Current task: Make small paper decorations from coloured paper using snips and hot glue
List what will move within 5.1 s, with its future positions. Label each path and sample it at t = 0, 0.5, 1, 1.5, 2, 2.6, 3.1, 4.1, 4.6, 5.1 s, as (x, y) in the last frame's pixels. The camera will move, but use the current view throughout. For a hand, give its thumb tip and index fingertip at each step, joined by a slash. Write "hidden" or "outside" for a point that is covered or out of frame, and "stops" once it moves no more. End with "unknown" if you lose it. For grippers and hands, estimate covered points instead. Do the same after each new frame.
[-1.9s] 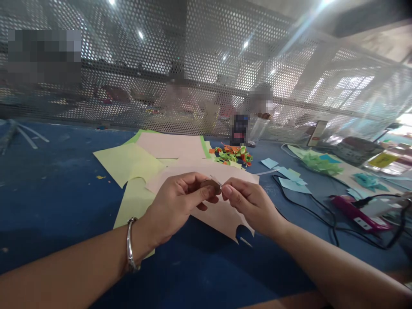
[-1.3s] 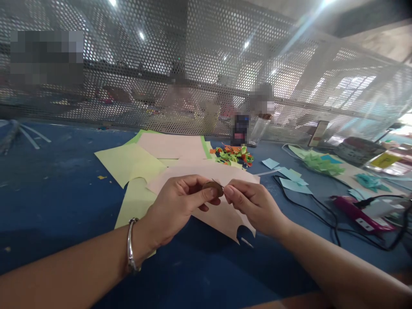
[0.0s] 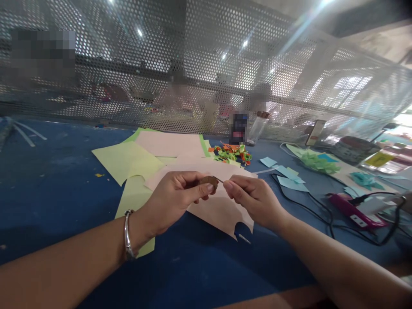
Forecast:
metal thread snips: (222, 182) (221, 182) (221, 184) (220, 187) (220, 186) (220, 187) (221, 182) (222, 186) (220, 200) (224, 198)
smaller brown cardboard disc: (209, 184) (207, 184) (208, 187) (208, 189) (209, 189) (209, 190) (210, 211) (198, 228) stops
pink paper sheet with cut-out: (203, 198) (203, 198) (203, 198) (203, 198) (203, 198) (203, 198) (203, 198) (200, 195) (176, 139) hidden
left hand: (215, 184)/(216, 194) (216, 185)/(217, 193) (219, 190)/(222, 194) (216, 193)/(221, 197) (217, 194)/(220, 198) (217, 195)/(217, 202) (217, 217)/(217, 208) (176, 170)/(167, 169) (144, 144)/(131, 129) unknown
right hand: (225, 183)/(235, 201) (223, 183)/(235, 200) (222, 184)/(234, 201) (221, 187)/(234, 204) (222, 186)/(233, 204) (222, 187)/(235, 205) (223, 183)/(235, 201) (218, 189)/(227, 201) (211, 202)/(227, 211) (218, 199)/(233, 203)

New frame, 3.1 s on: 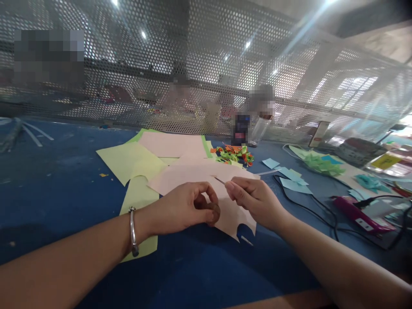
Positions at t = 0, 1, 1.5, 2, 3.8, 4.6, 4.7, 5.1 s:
metal thread snips: (224, 183) (225, 187) (222, 200) (227, 199) hidden hidden hidden hidden
smaller brown cardboard disc: (212, 212) (201, 228) (201, 228) (201, 228) (205, 209) (205, 206) stops
pink paper sheet with cut-out: (205, 191) (203, 196) (179, 139) hidden (170, 154) stops
small yellow paper circle: hidden hidden hidden hidden (163, 206) (204, 190) (204, 192) (210, 192)
left hand: (220, 218)/(220, 209) (179, 171)/(170, 170) (148, 144)/(135, 130) unknown
right hand: (226, 184)/(237, 202) (221, 190)/(230, 201) (214, 202)/(230, 212) (221, 199)/(236, 204) (206, 220)/(204, 217) (216, 199)/(211, 199) (217, 199)/(214, 200) (221, 197)/(219, 199)

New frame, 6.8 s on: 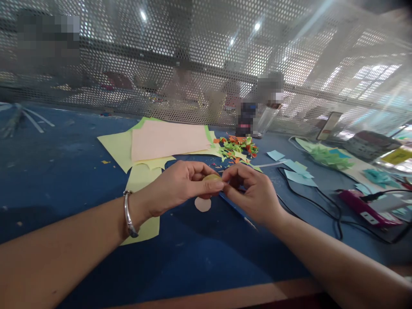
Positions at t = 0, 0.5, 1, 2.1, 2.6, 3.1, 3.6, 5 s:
small yellow paper circle: (212, 181) (212, 182) (209, 185) (212, 192) (213, 195) (207, 180) (212, 177) (216, 179)
left hand: (223, 187)/(222, 184) (223, 186)/(219, 185) (212, 191)/(212, 196) (214, 193)/(210, 195) (214, 196)/(209, 199) (213, 181)/(204, 179) (220, 181)/(216, 185) (223, 183)/(226, 181)
right hand: (223, 185)/(224, 185) (222, 186)/(223, 184) (219, 189)/(221, 185) (218, 196)/(219, 191) (221, 203)/(220, 194) (222, 191)/(214, 186) (221, 190)/(219, 190) (220, 182)/(222, 180)

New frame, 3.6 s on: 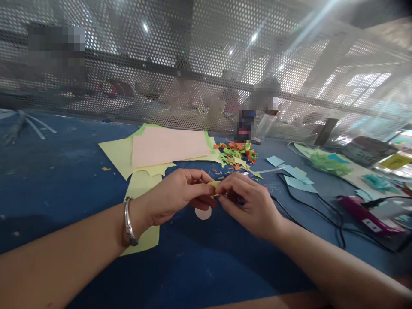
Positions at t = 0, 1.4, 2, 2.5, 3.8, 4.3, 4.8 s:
small yellow paper circle: (214, 185) (217, 187) (216, 191) (214, 195) (196, 198) (203, 192) hidden
left hand: (221, 189)/(217, 193) (224, 191)/(227, 189) (226, 198)/(223, 198) (224, 203)/(214, 207) (204, 206)/(196, 203) unknown
right hand: (223, 198)/(220, 198) (221, 190)/(223, 187) (221, 194)/(223, 194) (219, 195)/(222, 196) (220, 200)/(222, 201) (225, 195)/(224, 195) (215, 211)/(211, 208)

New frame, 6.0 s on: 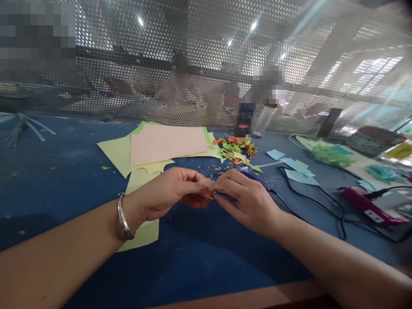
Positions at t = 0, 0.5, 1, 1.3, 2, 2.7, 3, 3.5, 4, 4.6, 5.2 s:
left hand: (214, 188)/(211, 192) (220, 189)/(219, 198) (217, 190)/(216, 198) (214, 191)/(212, 201) (206, 196)/(204, 202) (208, 190)/(202, 192) (211, 197)/(214, 198) (212, 188)/(207, 188) (216, 183)/(211, 186) (222, 192)/(223, 193) (220, 192)/(220, 195)
right hand: (219, 196)/(210, 194) (220, 193)/(219, 194) (217, 190)/(219, 193) (216, 191)/(219, 194) (219, 196)/(219, 199) (222, 199)/(223, 199) (222, 200)/(222, 202) (226, 195)/(225, 196) (220, 196)/(214, 193) (222, 191)/(221, 194) (220, 190)/(219, 189)

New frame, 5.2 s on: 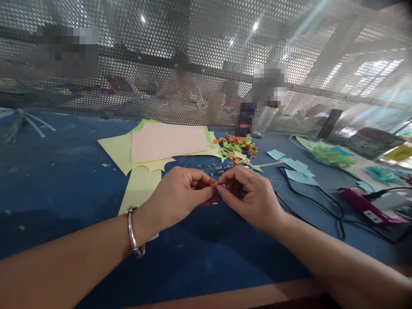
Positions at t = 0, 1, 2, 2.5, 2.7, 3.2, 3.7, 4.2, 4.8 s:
small yellow paper circle: hidden hidden (195, 189) (202, 181) (196, 172) (203, 184) (200, 172) (203, 175) (206, 178)
small pink paper circle: (216, 185) (214, 187) (216, 184) (215, 187) (207, 211) (206, 211) (204, 210) (211, 180) (210, 178)
left hand: (222, 190)/(222, 193) (224, 194)/(221, 198) (193, 193)/(200, 187) (202, 176)/(201, 179) (194, 166)/(196, 171) (207, 183)/(209, 178) (204, 175)/(202, 160) (208, 180)/(208, 181) (212, 181)/(216, 185)
right hand: (221, 188)/(220, 187) (220, 189)/(222, 192) (217, 185)/(223, 190) (223, 194)/(224, 197) (221, 215)/(218, 221) unknown

